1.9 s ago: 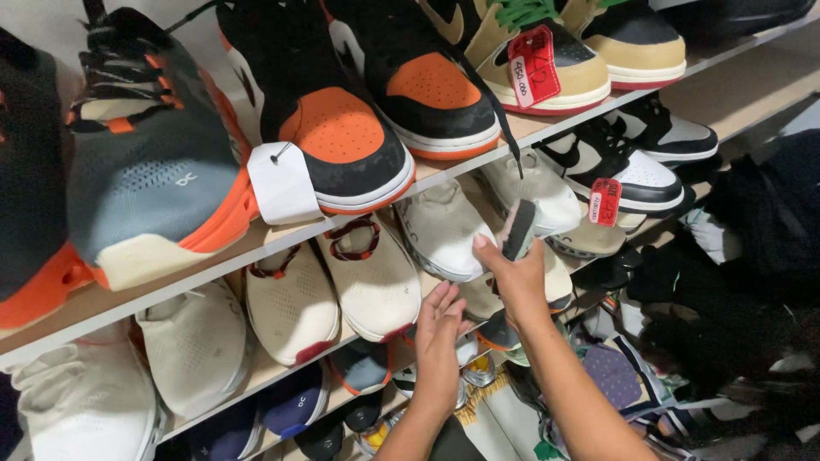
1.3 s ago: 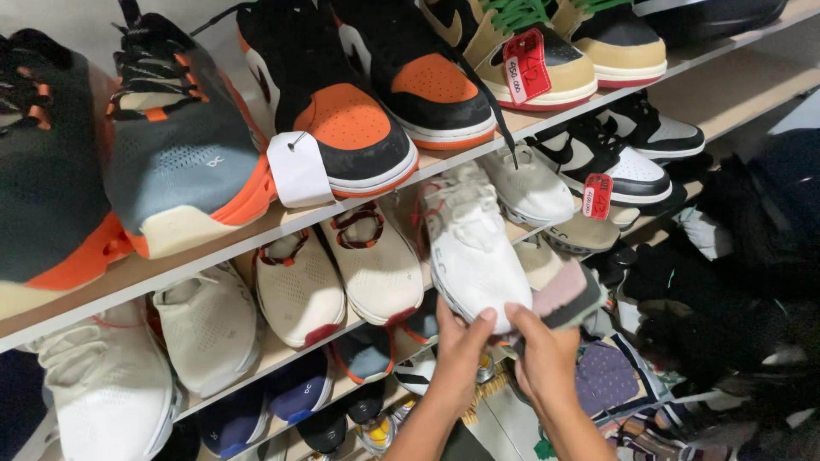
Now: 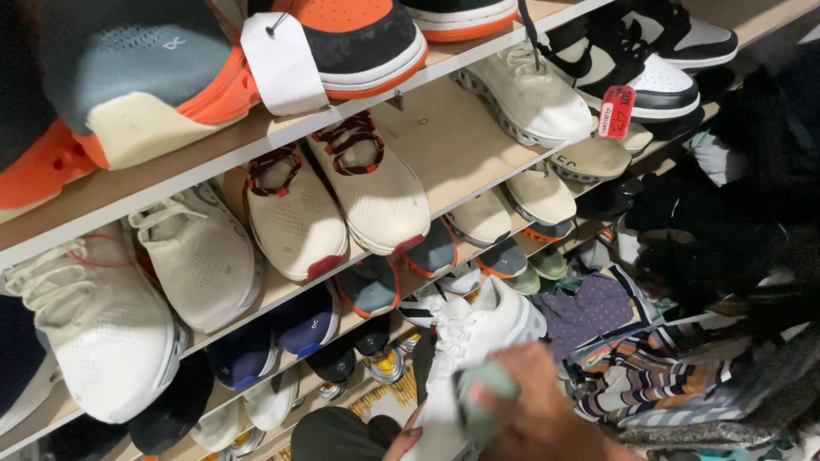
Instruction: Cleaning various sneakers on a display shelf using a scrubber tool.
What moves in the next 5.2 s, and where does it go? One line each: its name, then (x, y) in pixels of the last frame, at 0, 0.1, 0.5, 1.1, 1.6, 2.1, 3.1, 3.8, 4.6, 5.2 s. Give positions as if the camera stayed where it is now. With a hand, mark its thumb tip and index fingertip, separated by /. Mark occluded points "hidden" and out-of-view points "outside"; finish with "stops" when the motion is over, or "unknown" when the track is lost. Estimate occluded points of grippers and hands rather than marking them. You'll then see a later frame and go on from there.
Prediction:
green and pink scrubber brush: (484, 394) (494, 356) (488, 342) (528, 295) (442, 404) (437, 392) (473, 327) (497, 322) (488, 310) hidden
white On running sneaker: hidden hidden hidden (462, 394) (458, 377) (466, 357) (466, 397) (470, 381) (472, 374) (473, 374)
right hand: (508, 369)/(495, 333) (493, 397)/(477, 377) (493, 366)/(475, 336) (529, 315)/(529, 287) (462, 412)/(432, 384) (454, 413)/(434, 377) (480, 345)/(467, 318) (496, 340)/(495, 311) (497, 328)/(485, 301) (524, 359)/(517, 356)

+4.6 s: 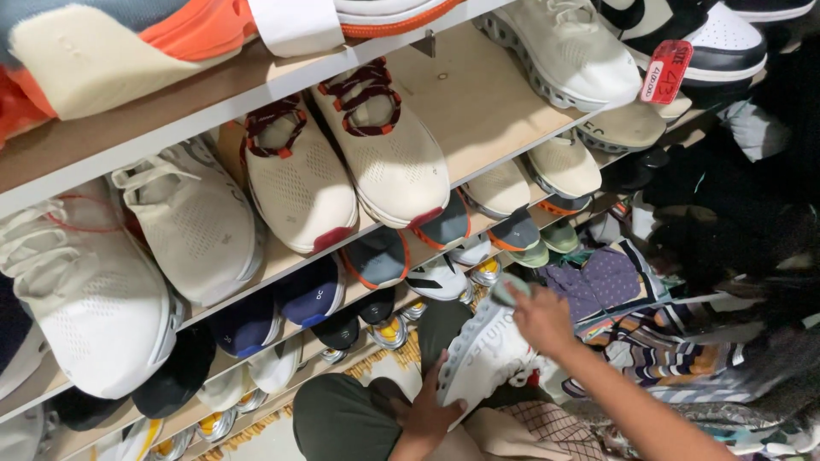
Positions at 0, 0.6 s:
right hand: (518, 312)/(507, 283) (538, 343)/(531, 338)

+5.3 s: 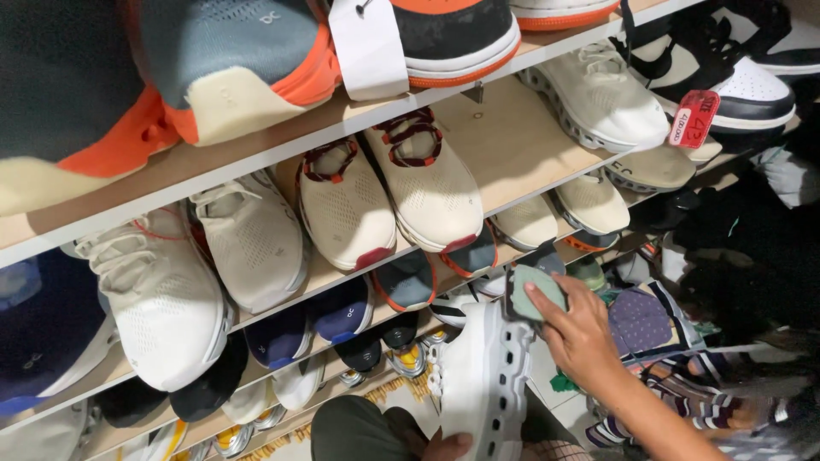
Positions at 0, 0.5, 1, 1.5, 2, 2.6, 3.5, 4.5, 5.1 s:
green and pink scrubber brush: (533, 295) (513, 289) (538, 274) (497, 355) (538, 327) (486, 375) (510, 293) (525, 384) (648, 298)
white On running sneaker: hidden hidden (470, 364) (456, 363) (470, 370) (475, 357) hidden hidden (579, 270)
right hand: (539, 332)/(517, 303) (541, 317)/(522, 296) (541, 300)/(546, 259) (508, 380)/(504, 353) (551, 342)/(535, 309) (501, 390)/(465, 378) (545, 305)/(513, 278) (520, 437)/(523, 384) (619, 331)/(657, 275)

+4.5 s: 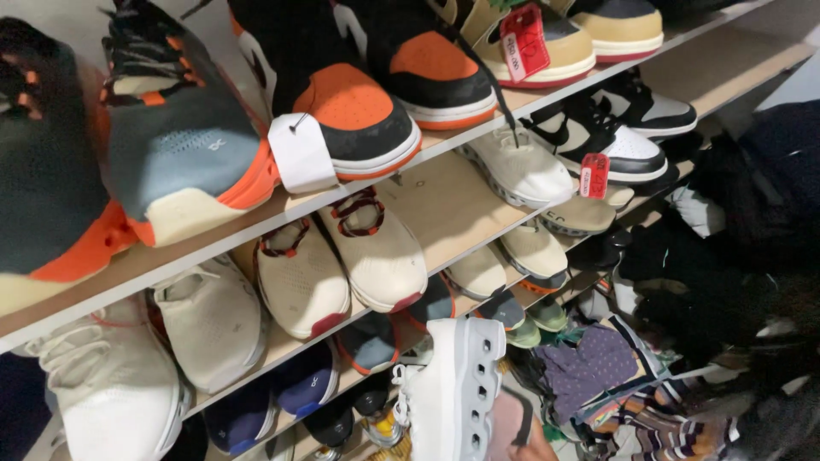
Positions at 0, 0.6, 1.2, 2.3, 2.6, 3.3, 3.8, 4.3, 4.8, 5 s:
green and pink scrubber brush: (510, 423) (593, 322) (514, 184) (572, 160) (708, 144) (666, 166) (684, 164) (774, 319) (570, 372) (549, 366)
white On running sneaker: hidden (518, 307) (479, 216) (485, 191) (486, 192) (486, 197) (483, 192) (465, 170) stops
black and white Nike sneaker with red tag: (602, 141) (602, 141) (602, 141) (602, 141) (602, 141) (597, 151) (601, 145) (655, 267) (495, 430) (454, 444)
right hand: outside/(509, 423) (572, 356)/(598, 299) (507, 203)/(509, 190) (552, 176)/(582, 152) (667, 148)/(691, 147) (636, 165)/(628, 168) (646, 165)/(642, 169) (769, 337)/(734, 317) (581, 389)/(568, 396) (541, 370)/(538, 389)

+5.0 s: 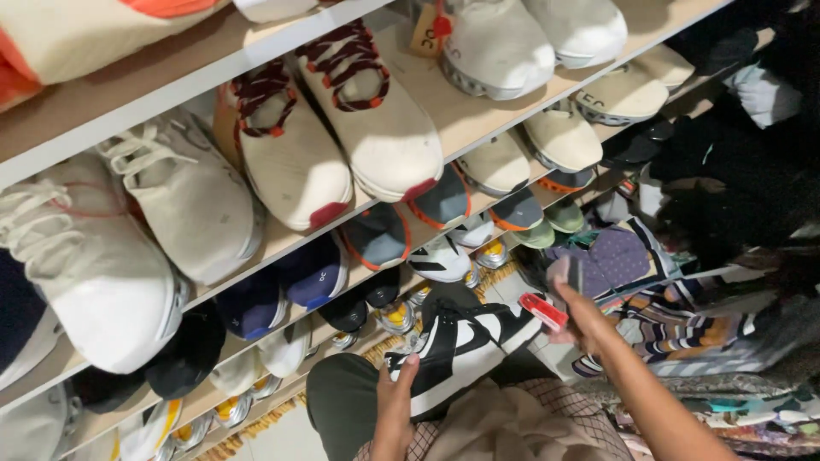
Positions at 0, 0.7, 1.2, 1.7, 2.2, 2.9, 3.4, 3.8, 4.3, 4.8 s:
green and pink scrubber brush: (565, 278) (503, 318) (485, 369) (539, 301) (532, 294) (539, 257) (483, 306) (494, 286) (486, 307) (581, 256)
black and white Nike sneaker with red tag: (461, 351) (455, 349) (470, 341) (474, 344) (471, 347) (467, 322) (450, 314) (451, 319) (454, 323) (481, 315)
left hand: (416, 357)/(406, 346) (433, 349)/(416, 340) (437, 359)/(419, 333) (437, 360)/(420, 329) (437, 360)/(419, 326) (434, 327)/(423, 312) (425, 317)/(413, 308) (426, 322)/(414, 313) (434, 338)/(421, 318) (475, 369)/(454, 312)
right hand: (557, 281)/(551, 300) (511, 349)/(494, 312) (491, 373)/(468, 357) (545, 332)/(528, 294) (551, 318)/(532, 279) (549, 282)/(552, 246) (502, 325)/(480, 299) (510, 307)/(491, 281) (505, 326)/(483, 300) (576, 274)/(584, 252)

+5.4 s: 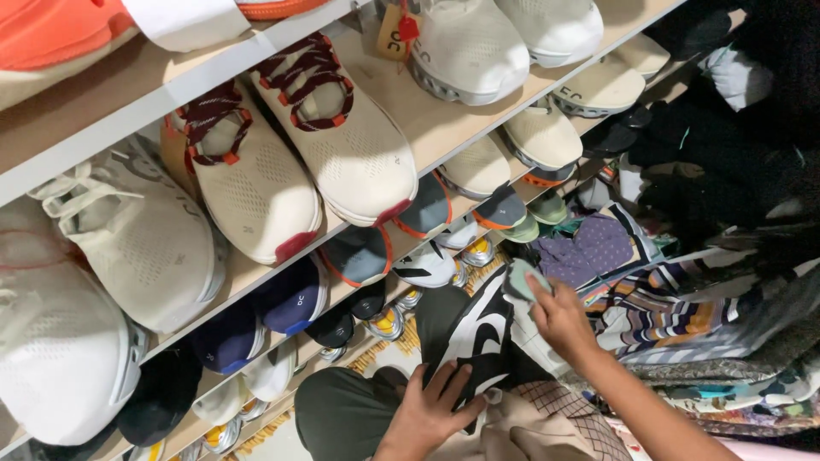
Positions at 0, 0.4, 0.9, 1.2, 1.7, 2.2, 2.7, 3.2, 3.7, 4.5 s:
green and pink scrubber brush: (525, 282) (520, 272) (477, 320) (512, 274) (482, 307) (471, 302) (481, 293) (517, 279) (504, 270) (493, 272)
black and white Nike sneaker with red tag: (474, 346) (469, 346) (458, 352) (462, 348) (458, 346) (460, 350) (456, 345) (458, 335) (458, 334) (468, 348)
left hand: (464, 409)/(480, 399) (455, 410)/(468, 400) (447, 410)/(458, 401) (446, 409)/(456, 400) (447, 408)/(456, 399) (450, 413)/(465, 400) (445, 409)/(457, 394) (443, 418)/(461, 391) (445, 425)/(455, 392) (460, 415)/(472, 397)
right hand: (535, 306)/(527, 276) (529, 295)/(523, 266) (502, 325)/(491, 297) (525, 293)/(525, 265) (496, 321)/(489, 297) (481, 325)/(464, 301) (494, 311)/(479, 286) (521, 297)/(524, 272) (509, 288)/(511, 270) (498, 301)/(496, 272)

